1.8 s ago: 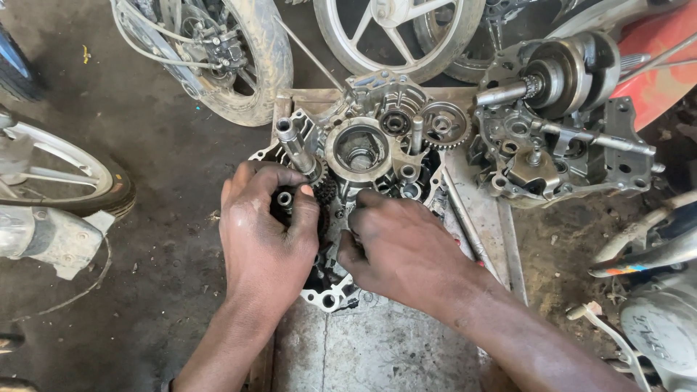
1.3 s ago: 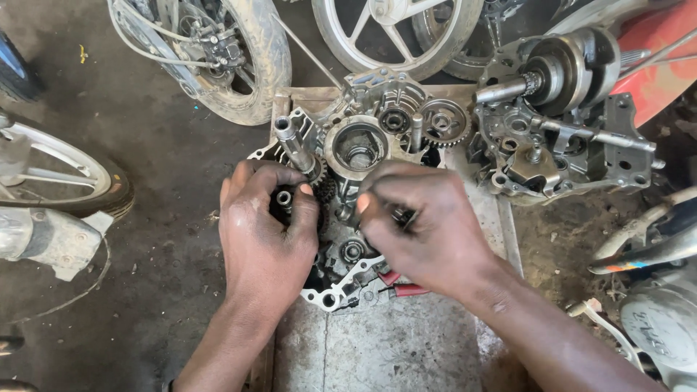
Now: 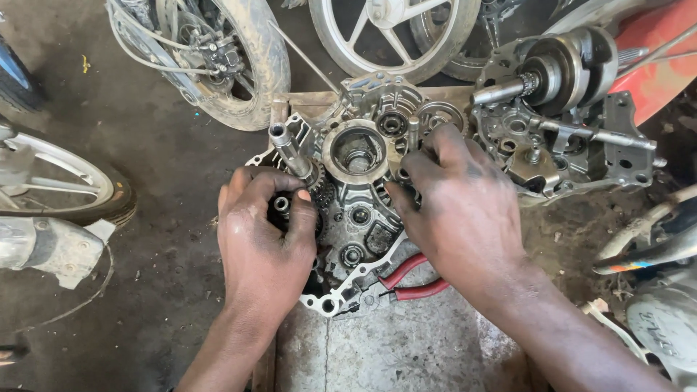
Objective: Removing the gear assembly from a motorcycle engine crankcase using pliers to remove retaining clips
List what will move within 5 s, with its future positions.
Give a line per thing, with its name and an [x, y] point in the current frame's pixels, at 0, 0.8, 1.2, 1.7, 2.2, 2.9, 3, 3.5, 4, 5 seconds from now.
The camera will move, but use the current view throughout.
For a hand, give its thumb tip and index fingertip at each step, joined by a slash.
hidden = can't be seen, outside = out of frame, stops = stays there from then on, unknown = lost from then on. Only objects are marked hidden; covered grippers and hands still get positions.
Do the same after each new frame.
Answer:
metal gear shift fork: [404, 177] [422, 161] [440, 166] [467, 203] [462, 224] [456, 192] [456, 192] hidden hidden hidden
left hand: [300, 198]/[302, 193] [299, 199]/[301, 191] [298, 200]/[302, 194] [297, 201]/[301, 194] [298, 199]/[302, 194] [276, 179]/[278, 190] [289, 181]/[281, 184] [306, 202]/[285, 201] [308, 204]/[285, 210] [307, 201]/[282, 206]
right hand: [389, 187]/[413, 174] [428, 189]/[433, 172] [442, 194]/[449, 177] [467, 232]/[476, 212] [458, 243]/[458, 230] [478, 215]/[457, 191] [482, 208]/[459, 189] [407, 228]/[395, 215] [409, 229]/[398, 219] [410, 230]/[400, 221]

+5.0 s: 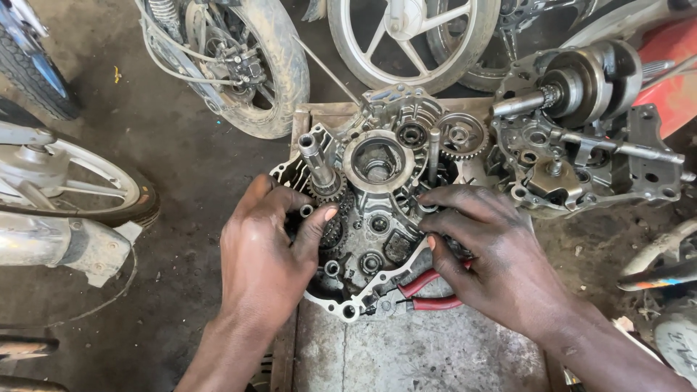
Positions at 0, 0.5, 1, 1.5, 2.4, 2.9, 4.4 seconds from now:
long transmission shaft with gears: [322, 175] [322, 175] [322, 175] [324, 175] [324, 173] [324, 174] [307, 166]
left hand: [330, 208]/[306, 212] [329, 208]/[302, 211] [330, 208]/[303, 211] [330, 164]/[322, 140] [332, 162]/[305, 191] [333, 164]/[330, 164] [299, 135]/[272, 192]

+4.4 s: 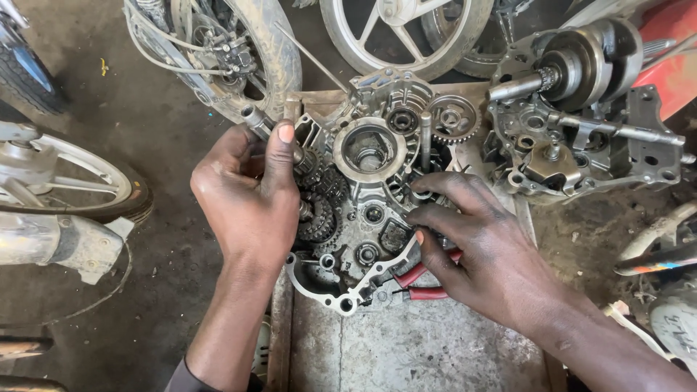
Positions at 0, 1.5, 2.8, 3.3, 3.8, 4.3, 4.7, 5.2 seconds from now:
long transmission shaft with gears: [294, 156] [285, 157] [281, 157] [278, 159] [266, 168] [271, 169] [269, 170] [264, 170]
left hand: [284, 122]/[257, 183] [270, 121]/[266, 180] [258, 136]/[274, 146] [201, 147]/[236, 174] [181, 154]/[212, 186] [196, 155]/[227, 177] [196, 159]/[225, 179] [187, 163]/[212, 174]
right hand: [422, 236]/[410, 227] [389, 151]/[338, 159] [415, 160]/[344, 154] [404, 183]/[350, 164] [392, 205]/[374, 202] [338, 261]/[370, 269] [332, 270]/[367, 272] [334, 252]/[378, 283]

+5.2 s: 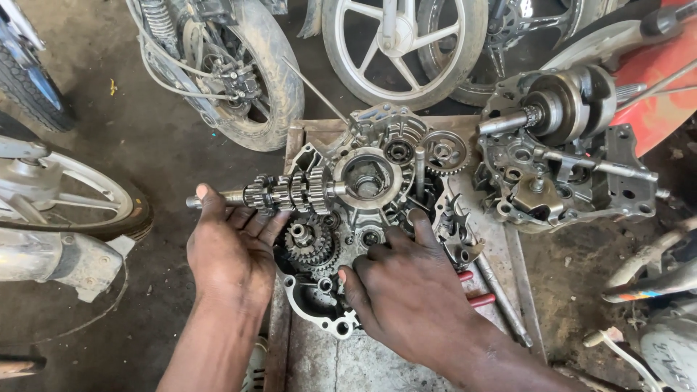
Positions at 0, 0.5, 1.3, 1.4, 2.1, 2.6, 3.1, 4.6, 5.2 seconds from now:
long transmission shaft with gears: [273, 195] [262, 195] [283, 200] [280, 200] [295, 203] [306, 212] [296, 208] stops
small steel gear: hidden [393, 201] [373, 208] [373, 207] [382, 225] [388, 233] [401, 235] [384, 228] [379, 222]
left hand: [204, 188]/[226, 199] [192, 192]/[215, 203] [206, 185]/[246, 188] [206, 183]/[247, 190] [217, 185]/[268, 181] [253, 190]/[283, 188] [234, 191]/[261, 187] [230, 191]/[262, 178] [242, 199]/[265, 183]
right hand: [339, 276]/[380, 305] [385, 214]/[384, 202] [372, 235]/[387, 183] [369, 238]/[380, 189] [374, 249]/[388, 209] [384, 250]/[396, 213] [394, 255]/[413, 222] [380, 260]/[398, 211] [376, 260]/[383, 192]

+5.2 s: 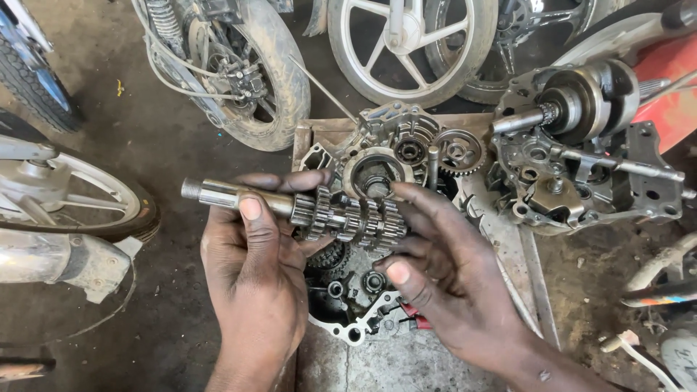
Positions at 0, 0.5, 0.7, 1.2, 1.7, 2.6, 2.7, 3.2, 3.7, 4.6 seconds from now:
long transmission shaft with gears: [303, 210] [343, 239] [343, 244] [363, 256] [385, 268] [399, 260] [415, 264] [539, 195] [498, 215] [499, 223]
small steel gear: [395, 225] [422, 281] [424, 297] [439, 312] [454, 322] [462, 302] [468, 304] hidden hidden [502, 293]
left hand: [252, 201]/[275, 184] [305, 216]/[333, 204] [300, 210]/[332, 204] [330, 219]/[358, 220] [346, 225]/[379, 236] [354, 229]/[386, 223] [383, 246]/[408, 218] [300, 315]/[337, 282] [367, 320]/[384, 285] [359, 311]/[374, 287]
right hand: [391, 264]/[397, 193] [371, 297]/[382, 246] [376, 306]/[381, 249] [404, 325]/[378, 265] [405, 342]/[374, 274] [425, 329]/[404, 276] [425, 325]/[411, 287] [521, 231]/[525, 229] [481, 235]/[516, 220] [518, 234]/[513, 219]

